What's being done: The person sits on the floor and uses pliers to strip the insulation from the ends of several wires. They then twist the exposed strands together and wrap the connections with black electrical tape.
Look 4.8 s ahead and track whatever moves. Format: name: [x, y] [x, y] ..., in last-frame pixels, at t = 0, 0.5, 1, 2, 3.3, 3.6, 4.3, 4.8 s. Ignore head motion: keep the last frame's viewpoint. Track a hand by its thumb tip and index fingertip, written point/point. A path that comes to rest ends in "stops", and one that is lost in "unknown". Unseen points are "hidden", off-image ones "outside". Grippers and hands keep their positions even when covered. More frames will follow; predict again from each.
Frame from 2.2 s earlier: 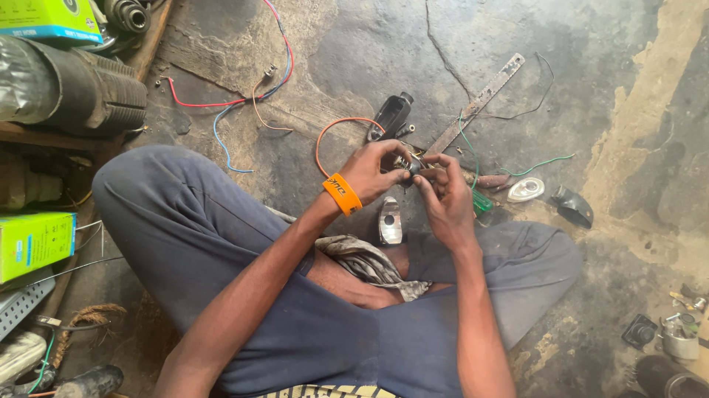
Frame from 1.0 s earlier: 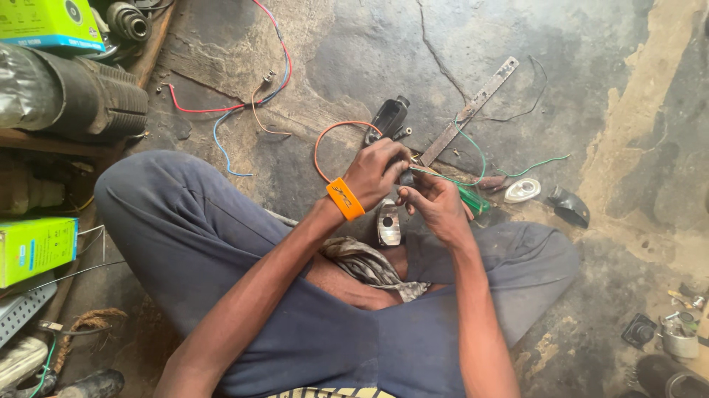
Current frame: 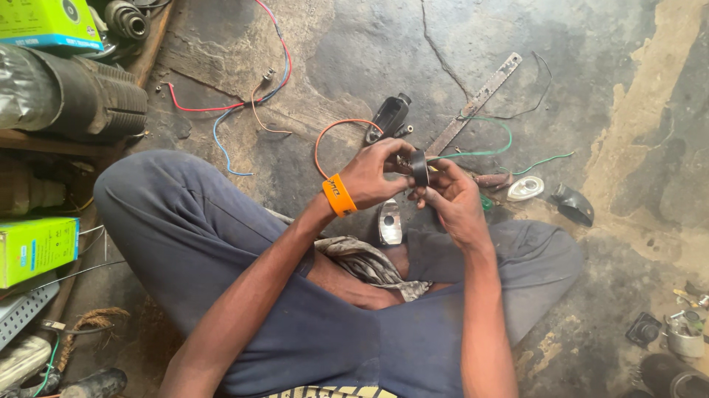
black electrical tape roll: [419, 168] [410, 172] [414, 172] [403, 183] [414, 201] stops
green wire with bulb socket contact: [485, 155] [478, 164] [478, 164] [468, 146] [432, 138] [428, 141] [451, 151] [453, 148]
left hand: [410, 180]/[415, 157] [410, 151]/[420, 184] [414, 178]/[410, 196] [406, 157]/[400, 158] [392, 130]/[394, 151] [403, 151]/[402, 164] [404, 168]/[408, 165] [402, 166]/[403, 159]
right hand: [422, 189]/[423, 164] [420, 193]/[417, 165] [417, 190]/[419, 174] [395, 192]/[398, 184] [406, 179]/[400, 173] [404, 174]/[405, 167] [433, 169]/[438, 161] [415, 171]/[411, 164]

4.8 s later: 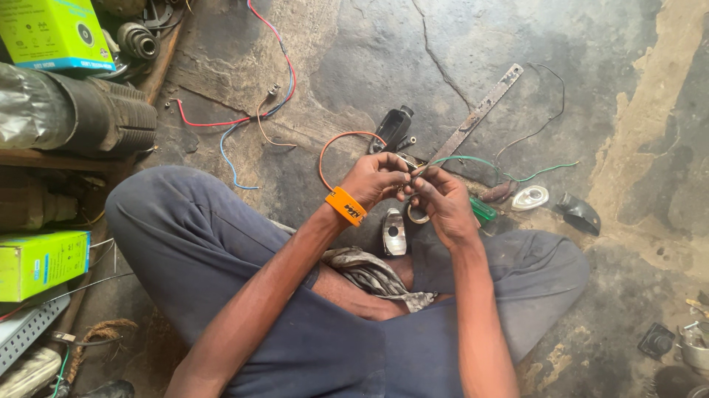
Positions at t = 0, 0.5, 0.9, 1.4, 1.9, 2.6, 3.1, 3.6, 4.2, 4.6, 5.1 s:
left hand: [405, 176]/[406, 170] [416, 184]/[417, 176] [404, 169]/[406, 168] [400, 165]/[408, 163] [404, 170]/[408, 165] [406, 174]/[406, 165] [406, 173]/[408, 160] [412, 180]/[417, 159] [408, 170]/[412, 155] [404, 166]/[409, 155] [403, 153]/[404, 156]
right hand: [418, 181]/[414, 175] [431, 175]/[422, 172] [423, 174]/[414, 168] [429, 170]/[420, 165] [461, 161]/[447, 155] [449, 165]/[442, 156] [442, 169]/[437, 162] [445, 167]/[440, 159] [454, 165]/[448, 158] [442, 171]/[435, 171] [414, 224]/[417, 207]

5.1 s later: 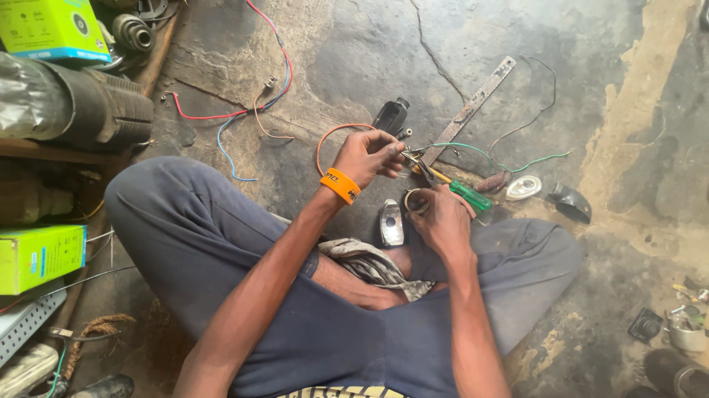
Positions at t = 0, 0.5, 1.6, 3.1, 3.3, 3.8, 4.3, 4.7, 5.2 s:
black electrical tape roll: [417, 201] [411, 173] [411, 178] [406, 176] [407, 176] [411, 177] [423, 181] [423, 161] [409, 163]
green wire with bulb socket contact: [456, 145] [445, 144] [431, 132] [452, 143] [454, 143] [456, 142] [467, 156] [472, 161] [458, 153]
left hand: [400, 145]/[400, 148] [410, 150]/[404, 144] [400, 152]/[398, 143] [403, 166]/[399, 162] [404, 164]/[402, 160] [401, 160]/[400, 153] [401, 173]/[408, 167] [404, 179]/[404, 175] [409, 181]/[403, 150]
right hand: [411, 216]/[413, 199] [417, 191]/[416, 179] [417, 197]/[416, 187] [411, 194]/[409, 183] [412, 195]/[411, 182] [418, 188]/[415, 180] [439, 192]/[430, 175] [422, 186]/[421, 149] [410, 184]/[412, 170]

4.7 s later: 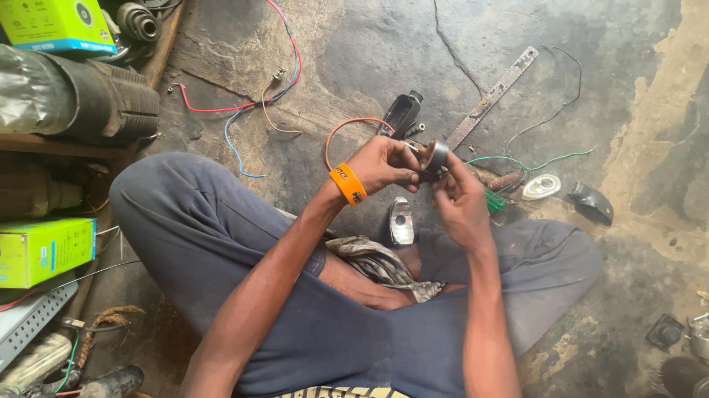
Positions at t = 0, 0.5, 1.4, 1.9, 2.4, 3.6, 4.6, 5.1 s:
black electrical tape roll: [435, 158] [420, 159] [416, 173] [419, 178] [424, 174] [435, 152] [413, 171] [417, 175]
green wire with bulb socket contact: [487, 158] [473, 150] [455, 156] [475, 154] [489, 153] [477, 152] [475, 158] [483, 177]
left hand: [415, 176]/[416, 171] [420, 178]/[415, 146] [412, 157]/[409, 144] [411, 156]/[422, 142] [413, 153]/[418, 149] [413, 163]/[415, 155] [412, 164]/[413, 150] [414, 165]/[418, 157]
right hand: [433, 183]/[434, 145] [421, 181]/[424, 166] [421, 179]/[413, 173] [428, 185]/[417, 179] [439, 185]/[429, 180] [432, 183]/[440, 141] [421, 185]/[422, 166] [417, 184]/[416, 158]

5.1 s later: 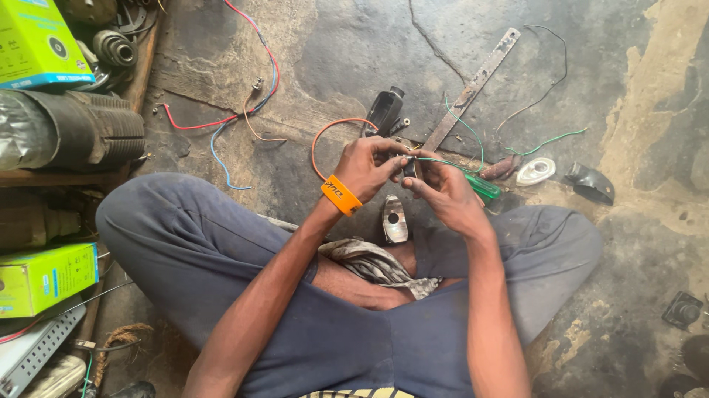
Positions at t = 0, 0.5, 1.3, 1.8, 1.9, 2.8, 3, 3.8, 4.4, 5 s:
black electrical tape roll: [409, 170] [417, 168] [406, 151] [417, 151] [417, 153] [417, 159] [419, 150] [410, 162] [412, 179] [405, 181]
green wire with bulb socket contact: [475, 167] [483, 153] [473, 138] [475, 135] [473, 149] [464, 155] [468, 151] [446, 134] [443, 139] [450, 125]
left hand: [403, 161]/[407, 152] [403, 156]/[408, 145] [403, 164]/[401, 148] [406, 163]/[408, 151] [406, 161]/[407, 150] [399, 153]/[403, 139] [399, 155]/[398, 137] [404, 156]/[404, 167] [411, 167]/[406, 162] [405, 146]/[405, 144]
right hand: [409, 180]/[407, 154] [426, 178]/[407, 164] [414, 176]/[409, 153] [416, 168]/[413, 167] [414, 169]/[412, 166] [437, 171]/[421, 163] [427, 171]/[423, 154] [411, 189]/[413, 149] [397, 187]/[409, 171] [387, 190]/[410, 185]

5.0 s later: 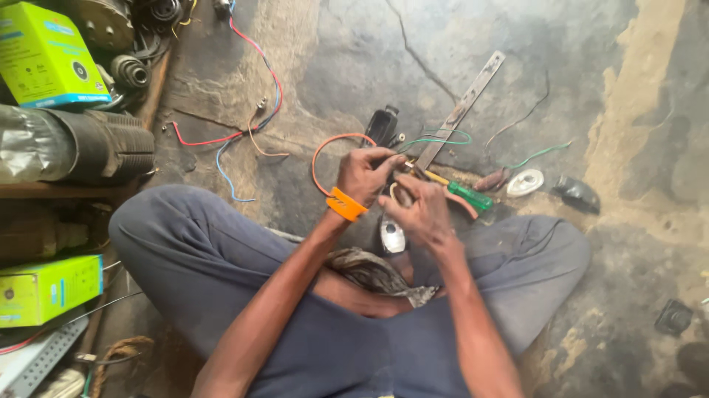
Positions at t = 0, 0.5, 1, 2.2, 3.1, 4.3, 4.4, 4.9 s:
black electrical tape roll: [401, 193] [397, 185] [392, 177] stops
green wire with bulb socket contact: [443, 140] [417, 94] [442, 136] [448, 152] [413, 148] [277, 89] [295, 88] [375, 168]
left hand: [401, 161]/[401, 159] [371, 131]/[381, 145] [390, 152]/[400, 153] [407, 179]/[411, 162] [408, 174]/[393, 164] [270, 92]/[265, 80] [284, 103]/[282, 91] [359, 165]/[370, 161]
right hand: [384, 202]/[406, 198] [358, 269]/[361, 255] [415, 174]/[410, 164] [442, 158]/[430, 154] [441, 158]/[429, 157] [434, 158]/[421, 157] [430, 158]/[420, 157] [383, 190]/[379, 182]

